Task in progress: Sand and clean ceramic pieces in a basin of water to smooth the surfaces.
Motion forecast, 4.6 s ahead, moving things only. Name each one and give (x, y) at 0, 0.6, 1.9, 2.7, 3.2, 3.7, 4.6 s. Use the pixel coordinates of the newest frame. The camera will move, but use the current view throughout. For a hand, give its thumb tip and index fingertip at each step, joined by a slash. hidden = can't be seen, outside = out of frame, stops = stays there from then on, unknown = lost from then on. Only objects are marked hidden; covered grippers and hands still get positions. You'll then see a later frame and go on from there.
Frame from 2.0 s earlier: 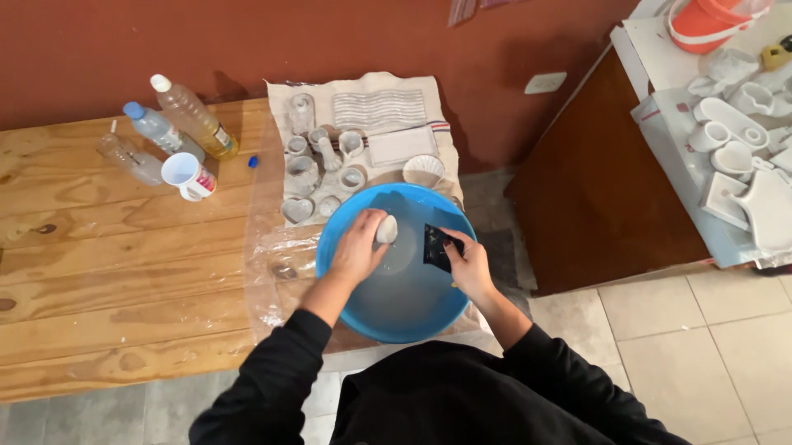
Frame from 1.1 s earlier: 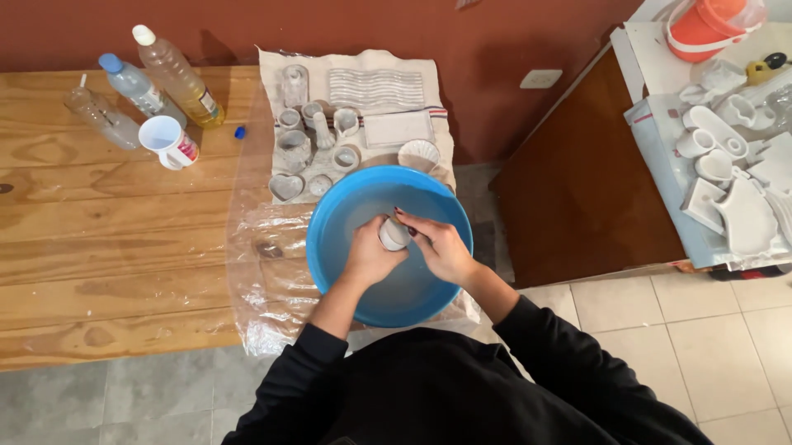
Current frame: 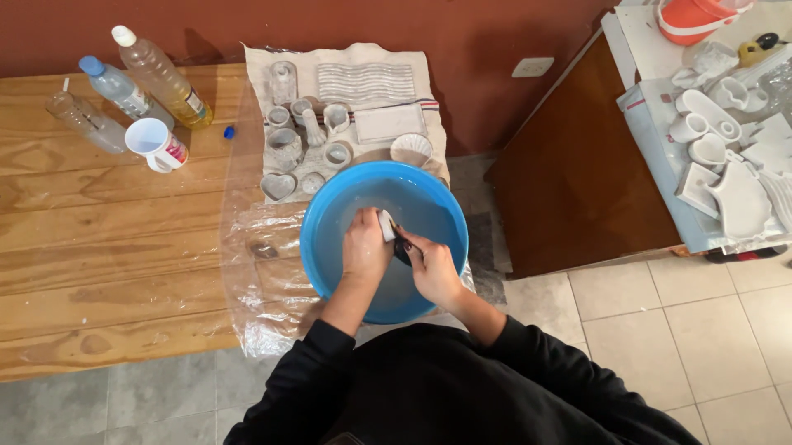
black sandpaper sheet: (402, 248) (398, 233) (390, 225) (387, 229) (389, 233) (402, 233) (423, 233)
left hand: (388, 227)/(377, 213) (398, 241)/(383, 226) (395, 249)/(389, 229) (394, 251)/(389, 224) (392, 253)/(395, 238) (393, 256)/(396, 240) (373, 233)/(370, 203)
right hand: (409, 246)/(400, 229) (413, 248)/(397, 225) (405, 231)/(389, 218) (399, 233)/(382, 216) (401, 237)/(378, 221) (400, 240)/(377, 228) (434, 236)/(419, 219)

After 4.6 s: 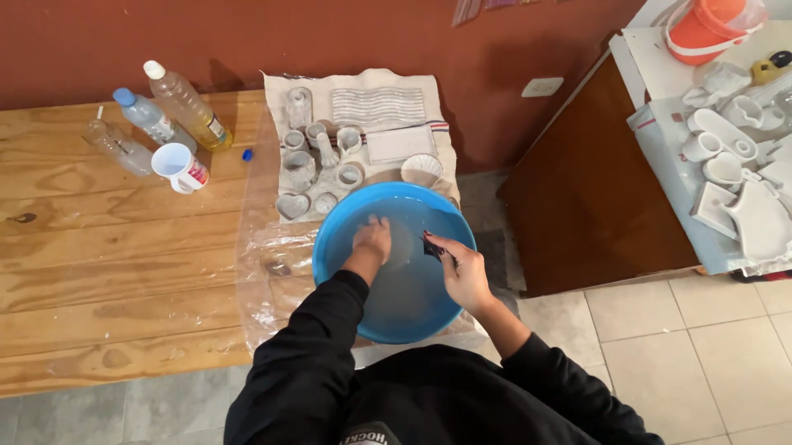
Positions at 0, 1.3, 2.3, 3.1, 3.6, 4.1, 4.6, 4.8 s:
black sandpaper sheet: (433, 248) (433, 260) (466, 246) (473, 271) (472, 276) (459, 260) (466, 251) (469, 256)
small round ceramic cup: hidden hidden (415, 259) (334, 124) (324, 137) (324, 117) stops
left hand: (386, 247)/(383, 218) (382, 244)/(391, 229) (424, 257)/(413, 256) (342, 135)/(322, 116) (325, 146)/(322, 131) (364, 203)/(364, 194) (390, 310)/(377, 289) (395, 312)/(388, 300)
right hand: (445, 251)/(429, 235) (443, 260)/(432, 249) (474, 242)/(465, 231) (484, 268)/(481, 255) (484, 277)/(483, 265) (469, 253)/(471, 239) (476, 246)/(472, 228) (478, 249)/(473, 233)

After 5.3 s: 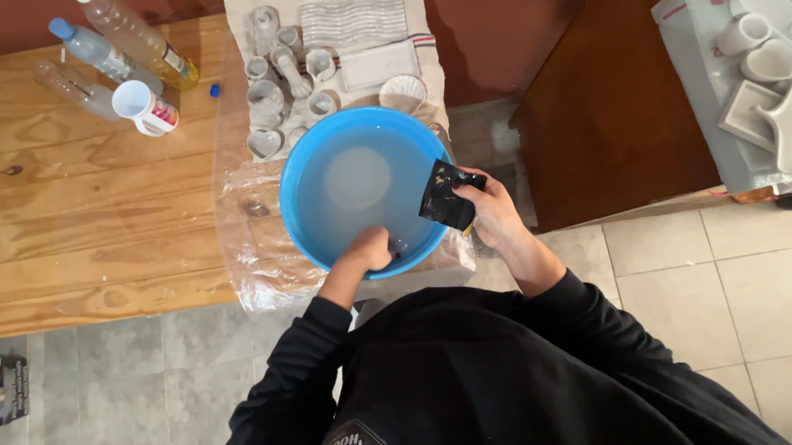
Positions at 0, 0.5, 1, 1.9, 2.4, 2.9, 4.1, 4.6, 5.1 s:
black sandpaper sheet: (450, 195) (448, 193) (431, 202) (394, 211) (380, 193) (372, 197) (374, 193) stops
white ceramic letter A: hidden (392, 227) (383, 215) (383, 209) (368, 197) (369, 186) (368, 184) (361, 195) (360, 198)
left hand: (392, 255)/(390, 246) (381, 230)/(393, 218) (370, 216)/(379, 206) (364, 196)/(368, 184) (363, 193)/(376, 196) (354, 197)/(369, 192) stops
right hand: (457, 187)/(453, 172) (456, 184)/(450, 172) (434, 193)/(430, 186) (401, 197)/(392, 194) (375, 198)/(381, 190) (374, 196)/(373, 181) (375, 193)/(370, 178) (371, 205)/(362, 192) (367, 208)/(360, 194)

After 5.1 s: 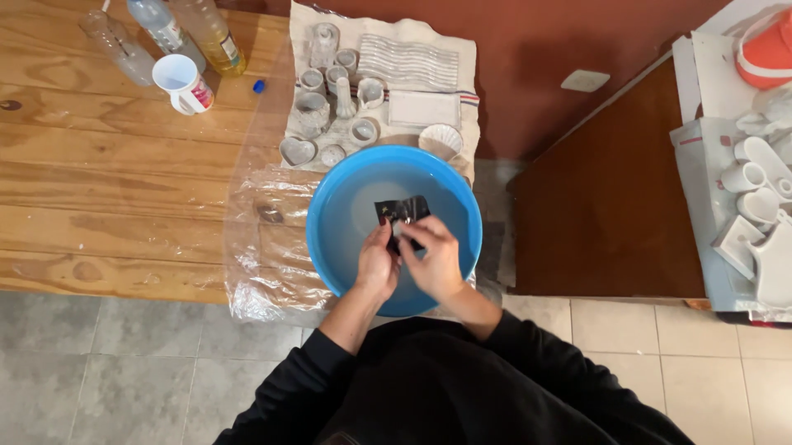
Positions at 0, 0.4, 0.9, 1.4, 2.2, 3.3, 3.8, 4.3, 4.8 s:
black sandpaper sheet: (402, 221) (398, 222) (391, 214) (389, 211) (396, 216) (388, 214) (360, 214) (358, 225) (358, 229)
white ceramic letter A: (398, 229) (421, 210) (439, 210) (399, 222) (416, 215) (426, 205) (438, 219) hidden hidden
left hand: (383, 223)/(396, 221) (378, 222)/(391, 219) (387, 218)/(393, 207) (374, 212)/(393, 210) (381, 217)/(396, 216) (369, 217)/(386, 214) (345, 219)/(361, 212) (340, 227)/(355, 219) (340, 230)/(356, 221)
right hand: (403, 240)/(401, 225) (426, 213)/(424, 199) (454, 210)/(438, 196) (399, 236)/(400, 215) (412, 226)/(429, 195) (427, 209)/(445, 173) (452, 196)/(431, 208) (428, 247)/(428, 243) (427, 248)/(420, 234)

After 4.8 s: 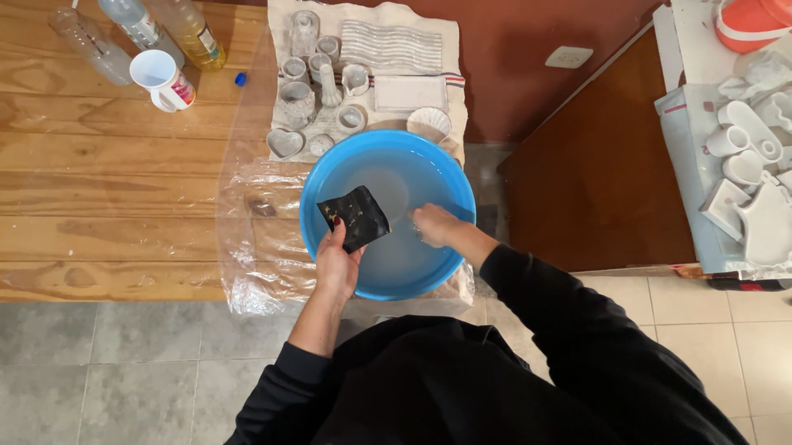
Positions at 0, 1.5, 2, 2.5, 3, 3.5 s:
small white ceramic letter piece: hidden hidden hidden hidden (428, 215) (416, 199)
left hand: (336, 220)/(351, 211) (335, 227)/(349, 221) (326, 222)/(338, 215) (324, 225)/(337, 217) (330, 226)/(344, 219) (343, 218)/(357, 211)
right hand: (424, 234)/(416, 222) (417, 120)/(412, 111) (415, 251)/(423, 236) (420, 260)/(417, 249) (422, 212)/(414, 214) (415, 214)/(410, 190)

